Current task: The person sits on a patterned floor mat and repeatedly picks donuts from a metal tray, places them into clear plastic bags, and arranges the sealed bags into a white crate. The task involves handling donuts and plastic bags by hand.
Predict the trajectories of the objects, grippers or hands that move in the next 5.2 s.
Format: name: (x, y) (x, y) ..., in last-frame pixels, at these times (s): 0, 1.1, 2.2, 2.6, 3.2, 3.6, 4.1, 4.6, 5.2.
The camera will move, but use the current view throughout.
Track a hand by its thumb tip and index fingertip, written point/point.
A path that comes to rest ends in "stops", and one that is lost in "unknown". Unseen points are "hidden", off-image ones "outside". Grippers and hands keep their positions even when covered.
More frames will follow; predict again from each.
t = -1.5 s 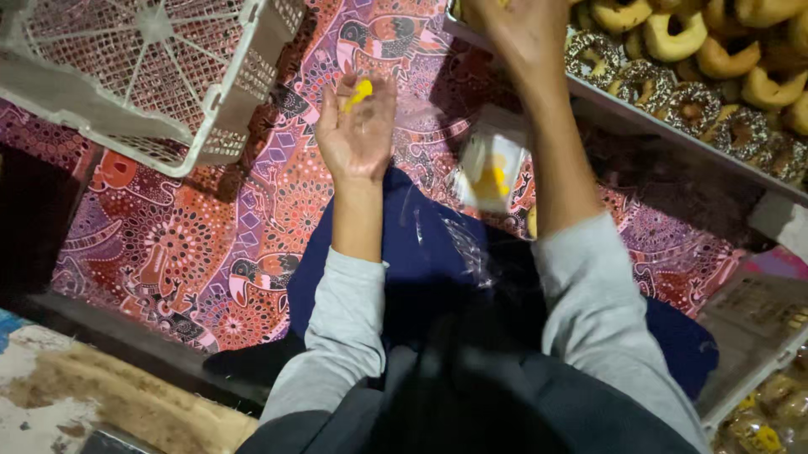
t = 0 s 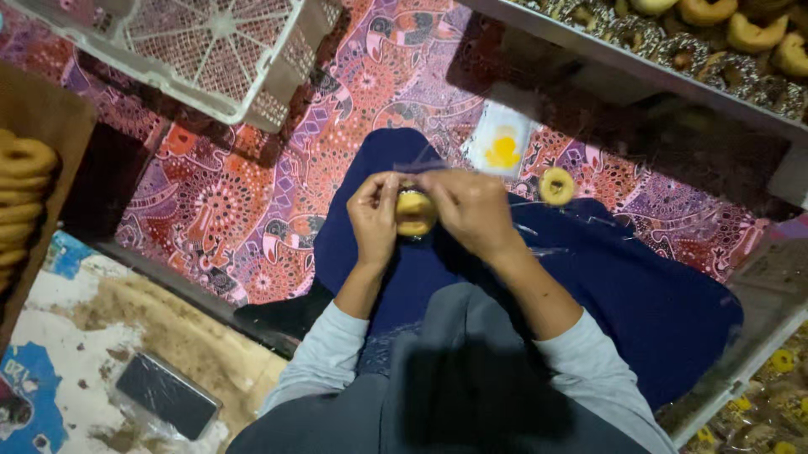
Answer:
donut in sealed clear bag: (557, 187) (557, 187) (557, 187) (557, 187) (539, 212) (585, 213) outside outside outside
chocolate sprinkle donut: (413, 212) (411, 220) (402, 151) (450, 201) (531, 191) (585, 193) outside outside outside
clear bag with yellow logo: (413, 202) (409, 208) (402, 154) (450, 201) (531, 191) (585, 193) outside outside outside
clear bag with yellow logo: hidden hidden hidden hidden hidden hidden hidden (489, 142) (620, 167)
left hand: (396, 179)/(407, 178) (372, 185)/(394, 184) (372, 173)/(378, 178) (438, 208)/(435, 209) (541, 197)/(534, 195) (594, 232)/(599, 193) (605, 254)/(632, 226) (489, 122)/(492, 118) (587, 187)/(609, 183)
right hand: (423, 187)/(426, 183) (425, 200)/(417, 189) (425, 161)/(425, 161) (469, 205)/(478, 196) (549, 181)/(558, 169) (629, 208)/(592, 200) outside outside (672, 332)/(716, 302)

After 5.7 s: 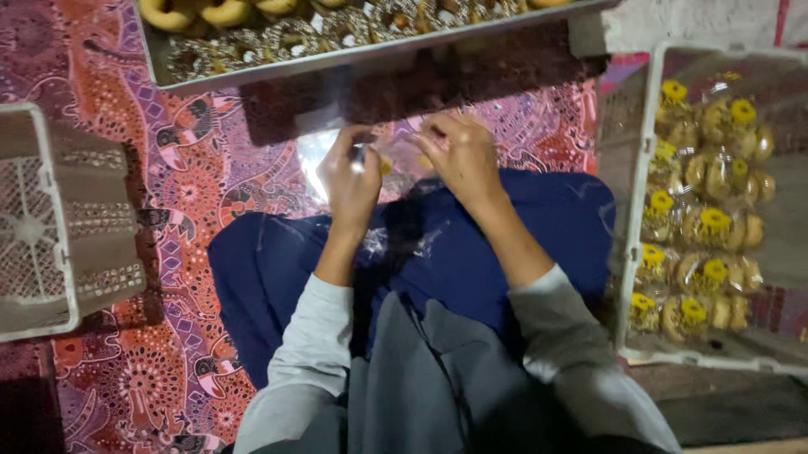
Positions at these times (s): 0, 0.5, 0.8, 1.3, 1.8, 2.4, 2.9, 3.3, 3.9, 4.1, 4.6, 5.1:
clear bag with yellow logo: (389, 158) (403, 98) (390, 82) (371, 78) (398, 70) (314, 184) (274, 269) (284, 251) (291, 266) (213, 261) (352, 187) (398, 166)
chocolate sprinkle donut: hidden hidden hidden (483, 97) (408, 90) (315, 185) (275, 273) (285, 253) (295, 272) (213, 261) (352, 187) (398, 166)
left hand: (371, 144)/(367, 125) (385, 111)/(361, 87) (369, 65)/(370, 65) (330, 69)/(363, 66) (429, 128)/(408, 92) (352, 226)/(346, 210) (260, 244)/(259, 232) (263, 242)/(263, 230) (256, 249)/(260, 239) (216, 271)/(222, 268) (334, 209)/(328, 206) (373, 171)/(370, 164)
right hand: (415, 147)/(420, 127) (421, 145)/(413, 116) outside (483, 114)/(500, 61) (419, 128)/(430, 82) (358, 202)/(344, 172) (267, 261)/(245, 248) (315, 191)/(308, 166) (279, 236)/(284, 237) (249, 243)/(255, 237) (356, 175)/(357, 161) (446, 93)/(457, 93)

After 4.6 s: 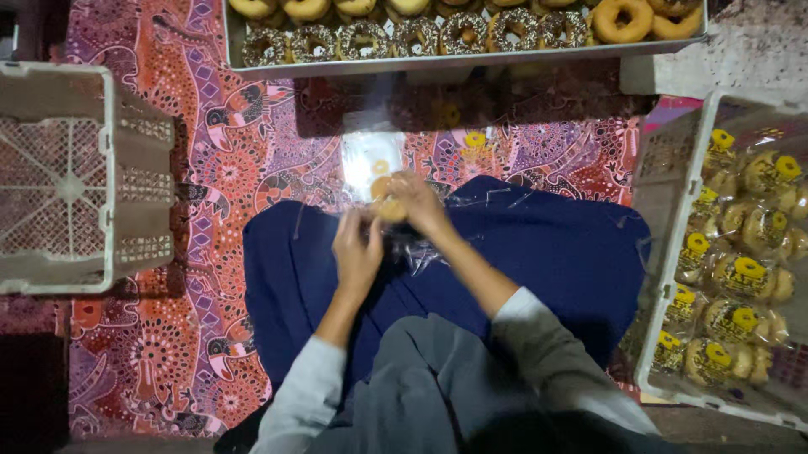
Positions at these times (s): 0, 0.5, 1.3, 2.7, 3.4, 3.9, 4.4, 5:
clear bag with yellow logo: (390, 202) (442, 200) stops
chocolate sprinkle donut: (390, 202) (442, 200) stops
clear bag with yellow logo: (475, 141) (479, 136) (407, 160) (415, 201) (385, 223) (397, 190) (439, 139) (455, 130)
left hand: (372, 220)/(367, 216) (412, 190)/(409, 182) (368, 159)/(367, 157) (418, 183)/(418, 171) (395, 181)/(387, 172) (402, 157)/(400, 147) (464, 159)/(457, 126) (408, 105)/(428, 111)
right hand: (393, 190)/(395, 178) (488, 125)/(497, 126) (433, 141)/(442, 113) (441, 164)/(434, 139) (418, 178)/(412, 169) (419, 186)/(411, 167) (431, 167)/(433, 144) (629, 48)/(720, 13)

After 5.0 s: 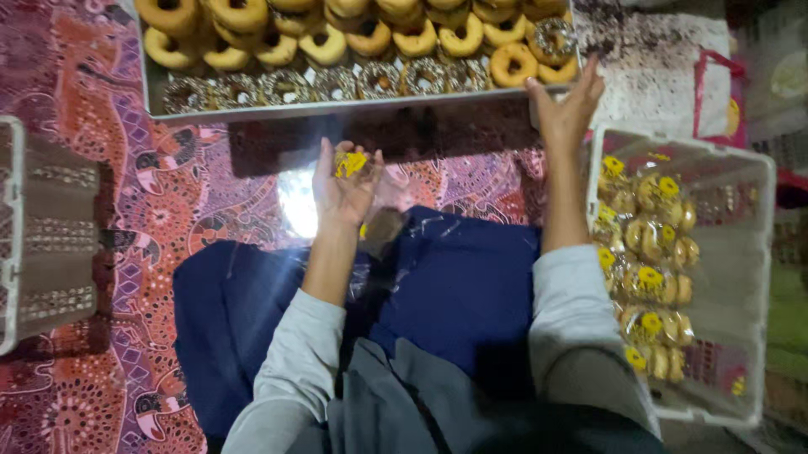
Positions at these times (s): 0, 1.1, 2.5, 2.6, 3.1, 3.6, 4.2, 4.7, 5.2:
clear bag with yellow logo: (351, 165) (333, 197) (220, 338) (209, 339) (222, 326) (246, 329) (253, 327) (435, 208) hidden
chocolate sprinkle donut: (553, 40) (339, 229) (194, 371) (182, 374) (216, 358) (242, 346) (247, 329) (433, 207) hidden
left hand: (322, 140)/(343, 145) (334, 231)/(321, 196) (193, 328)/(205, 323) (196, 325)/(208, 321) (225, 324)/(229, 315) (198, 328)/(193, 318) (235, 341)/(237, 348) (378, 240)/(371, 226) (322, 254)/(324, 245)
right hand: (526, 81)/(595, 50) (352, 231)/(364, 187) (246, 275)/(242, 253) (237, 319)/(235, 311) (239, 303)/(215, 283) (267, 313)/(258, 300) (279, 311)/(285, 306) (432, 200)/(431, 188) (368, 198)/(363, 198)

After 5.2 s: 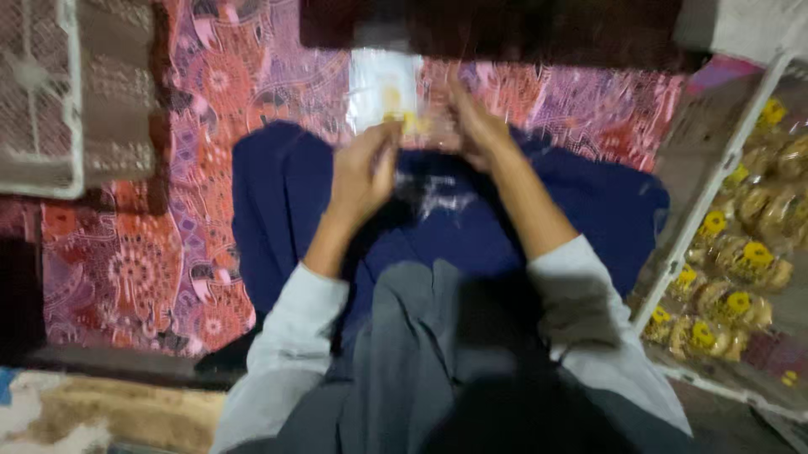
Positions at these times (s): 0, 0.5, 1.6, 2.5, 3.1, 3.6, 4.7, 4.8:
clear bag with yellow logo: (414, 125) (405, 150) (390, 73) (441, 89) (497, 47) (510, 4) outside outside
left hand: (393, 144)/(397, 133) (369, 103)/(376, 100) (371, 69)/(356, 44) (446, 66)/(442, 62) (463, 35)/(464, 18) (497, 5)/outside outside outside
right hand: (451, 87)/(441, 88) (431, 113)/(430, 86) (414, 83)/(412, 66) (462, 84)/(460, 71) (533, 35)/(534, 8) (507, 68)/(509, 27) (481, 29)/outside (478, 16)/outside

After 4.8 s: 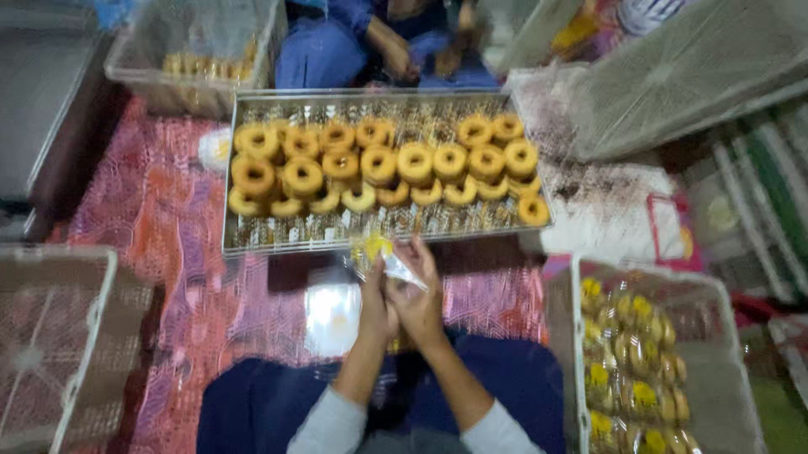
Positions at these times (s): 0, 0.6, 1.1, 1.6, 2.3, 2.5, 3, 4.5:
clear bag with yellow logo: (381, 256) (293, 386) (273, 401) (274, 410) (280, 404) (266, 410) (296, 418) (419, 308)
chocolate sprinkle donut: (394, 269) (291, 390) (277, 413) (277, 415) (282, 410) (269, 420) (299, 422) (419, 308)
left hand: (370, 256)/(377, 242) (281, 370)/(282, 366) (272, 386)/(276, 377) (272, 401)/(274, 390) (278, 405)/(280, 395) (251, 411)/(254, 398) (266, 411)/(276, 403) (335, 306)/(318, 287)
right hand: (383, 283)/(396, 244) (309, 368)/(305, 357) (276, 387)/(256, 373) (283, 400)/(265, 379) (290, 374)/(274, 352) (321, 374)/(314, 359) (304, 385)/(294, 387) (350, 305)/(348, 298)

